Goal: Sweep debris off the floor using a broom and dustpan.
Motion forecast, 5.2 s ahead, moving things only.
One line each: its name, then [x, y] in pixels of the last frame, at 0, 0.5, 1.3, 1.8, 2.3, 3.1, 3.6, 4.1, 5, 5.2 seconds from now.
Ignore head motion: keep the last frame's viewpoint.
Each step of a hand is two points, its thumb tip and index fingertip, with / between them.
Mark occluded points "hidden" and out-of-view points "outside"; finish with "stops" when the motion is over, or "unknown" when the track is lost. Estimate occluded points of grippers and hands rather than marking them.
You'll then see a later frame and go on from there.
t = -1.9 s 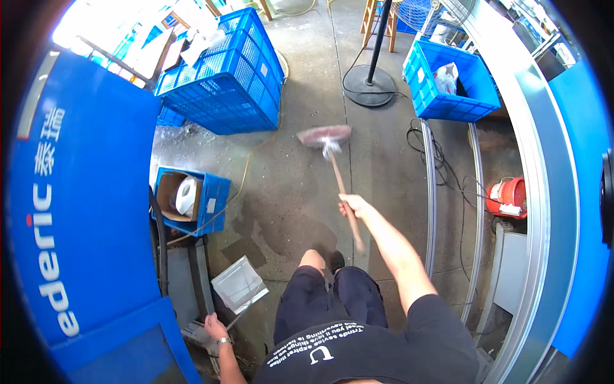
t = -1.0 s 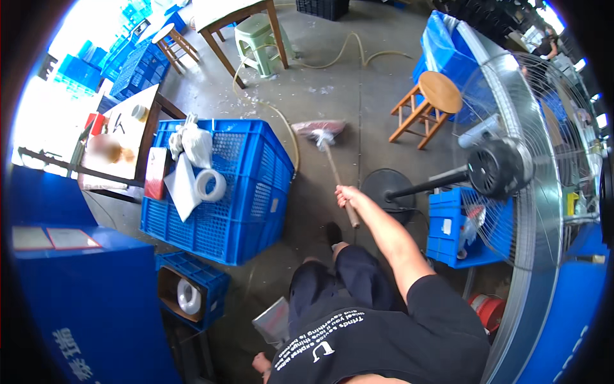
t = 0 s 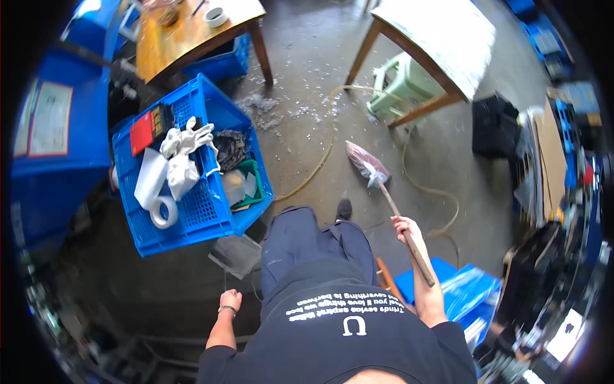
broom with plastic-wrapped pink head: [379, 180] [356, 144] [346, 116] [334, 121] [349, 96] [353, 98] [338, 88] [341, 102] stops
long-handled metal dustpan: [236, 253] [302, 238] [316, 228] stops
patterned fabric bag: [229, 148] [229, 148] [225, 142] [236, 126] [268, 54] [171, 22] [162, 41] stops
green plastic tray: [247, 184] [247, 184] [247, 184] [247, 184] [247, 184] [247, 184] [247, 184] [247, 184] [262, 161] [278, 143]
clear plastic bag of items: [233, 186] [233, 186] [233, 186] [233, 186] [233, 186] [233, 186] [233, 186] [233, 186] [246, 167] [258, 155]
left hand: [240, 294]/[238, 297] [300, 274]/[298, 279] [246, 165]/[231, 162] [248, 152]/[246, 151] [271, 83]/[269, 88] [161, 10]/[157, 17] [158, 30]/[157, 30] [256, 163]/[257, 167] [221, 192]/[207, 192] [227, 196]/[220, 199]
right hand: [400, 216]/[395, 217] [415, 146]/[410, 152] [354, 74]/[350, 77] [349, 76]/[344, 80] [382, 40]/[373, 47] [412, 63]/[400, 61] [345, 32]/[342, 38] [288, 111]/[288, 116] [287, 153]/[288, 154] [307, 133]/[307, 134]

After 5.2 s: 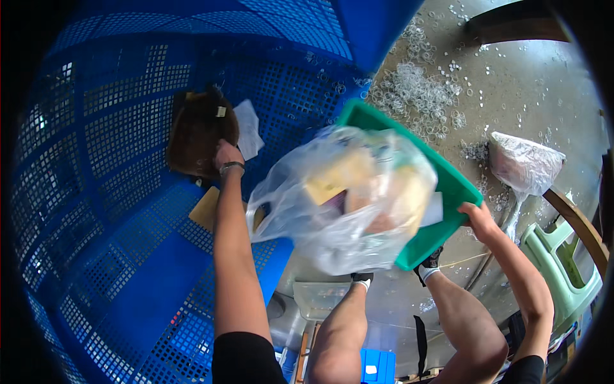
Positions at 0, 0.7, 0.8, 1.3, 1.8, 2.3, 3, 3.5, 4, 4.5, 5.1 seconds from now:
green plastic tray: [408, 187] [547, 287] [557, 300] [587, 266] [593, 267] [571, 316] hidden hidden hidden hidden hidden
clear plastic bag of items: [345, 197] [577, 252] [594, 262] hidden hidden hidden hidden hidden hidden hidden hidden
round brown cushion: [201, 132] [384, 215] [464, 225] hidden hidden hidden hidden hidden hidden hidden hidden
yellow and grey sandpaper sheets: [205, 209] [205, 209] [205, 209] [205, 209] [205, 209] [205, 209] [205, 209] [205, 209] [205, 209] [183, 122] [218, 209]
white paper slip: [248, 129] [248, 129] [248, 129] [248, 129] [248, 129] [248, 129] [248, 129] [248, 129] [248, 129] [241, 124] [319, 181]
left hand: [233, 143]/[218, 140] [354, 234]/[356, 208] [460, 239]/[444, 211] unknown
right hand: [460, 206]/[455, 198] [512, 316]/[511, 303] [513, 333]/[512, 321] [534, 330]/[534, 319] [547, 322]/[547, 313] [540, 352]/[538, 340] unknown

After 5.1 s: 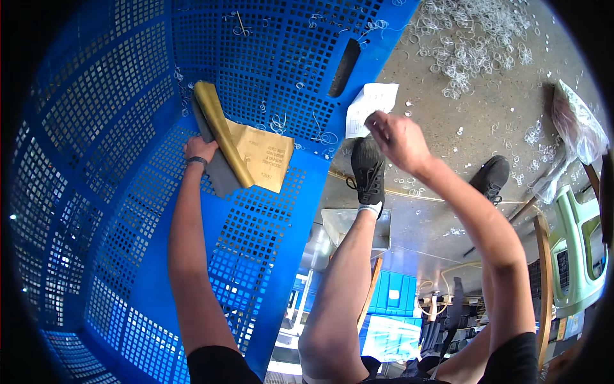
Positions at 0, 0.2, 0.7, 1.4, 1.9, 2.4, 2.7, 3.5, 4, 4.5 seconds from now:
large blue plastic crate: [173, 182] [173, 182] [173, 182] [173, 182] [173, 182] [173, 182] [173, 182] [173, 182] [116, 172] [100, 182]
yellow and grey sandpaper sheets: [235, 149] [241, 147] [355, 149] hidden hidden hidden hidden hidden hidden hidden
left hand: [217, 138]/[203, 139] [223, 140]/[209, 136] [333, 157]/[320, 136] [574, 321]/[582, 293] unknown
right hand: [375, 129]/[375, 126] [383, 149]/[383, 145] [354, 185]/[373, 141] unknown

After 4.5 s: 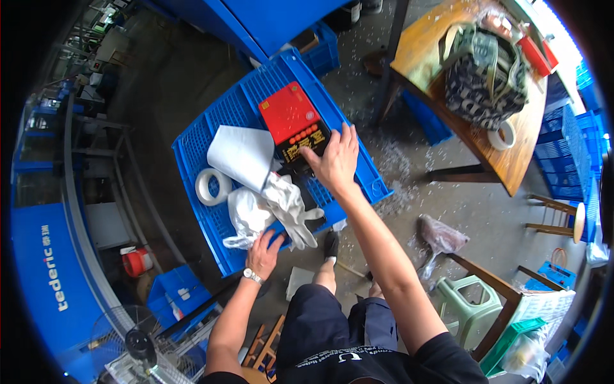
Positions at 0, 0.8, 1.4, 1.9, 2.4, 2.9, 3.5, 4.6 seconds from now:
broom with plastic-wrapped pink head: [436, 250] [436, 250] [436, 250] [436, 250] [436, 250] [436, 250] [436, 250] [374, 236]
large blue plastic crate: [278, 163] [274, 159] [280, 171] [240, 187] [221, 157] [233, 154] [246, 160] [246, 160]
left hand: [273, 249]/[282, 237] [280, 202]/[270, 177] [213, 238]/[215, 242] [199, 280]/[200, 280] [179, 226]/[179, 227] [171, 206]/[179, 208] [278, 327]/[273, 317] [329, 317]/[331, 312]
right hand: [310, 151]/[340, 130] [329, 140]/[348, 124] [369, 178]/[376, 169] [303, 176]/[305, 165] [257, 80]/[264, 79] [322, 230]/[324, 239] [387, 324]/[389, 324] [393, 312]/[390, 305]

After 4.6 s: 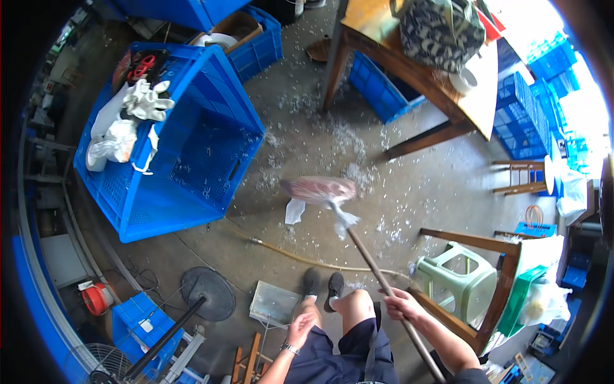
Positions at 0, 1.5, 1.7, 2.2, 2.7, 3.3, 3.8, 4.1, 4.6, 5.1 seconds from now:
broom with plastic-wrapped pink head: [342, 219] [237, 181] [221, 150] [222, 170] [280, 206] [281, 216] [269, 179] [268, 181] [316, 227] [328, 247]
left hand: [312, 323]/[312, 316] [353, 304]/[358, 313] [307, 189]/[315, 196] [319, 219]/[328, 221] [389, 248]/[404, 242] [422, 282]/[425, 282] [420, 260]/[425, 263] [431, 258]/[433, 262] [485, 293]/[492, 294] [466, 293]/[476, 295]
right hand: [388, 297]/[381, 291] [271, 226]/[277, 226] [240, 164]/[247, 167] [240, 190]/[247, 190] [337, 242]/[342, 238] [336, 258]/[345, 256] [311, 212]/[316, 214] [323, 218]/[325, 217] [376, 260]/[379, 260] [380, 255]/[378, 249]

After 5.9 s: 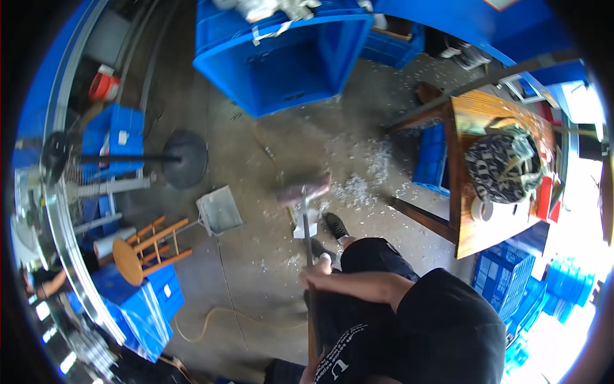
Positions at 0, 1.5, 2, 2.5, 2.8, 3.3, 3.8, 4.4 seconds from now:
broom with plastic-wrapped pink head: [306, 213] [392, 90] [443, 65] [419, 89] [402, 107] [341, 129] [411, 78] [409, 91]
large blue plastic crate: [283, 53] [283, 53] [277, 25] [247, 22] [260, 15] [271, 3] [287, 14] [287, 14]
round brown cushion: [427, 93] [427, 93] [427, 93] [409, 81] [387, 99] [314, 117] [323, 122] [323, 122]
left hand: [326, 332]/[332, 334] [317, 63]/[326, 32] [280, 36]/[301, 25] outside outside outside [264, 61]/[272, 62] [247, 65]/[247, 69]
right hand: [300, 266]/[302, 272] [391, 103]/[387, 101] [423, 80]/[422, 81] [368, 95]/[368, 101] [326, 127]/[327, 136] [267, 212]/[269, 222] [342, 113]/[324, 115] [359, 130]/[359, 136]

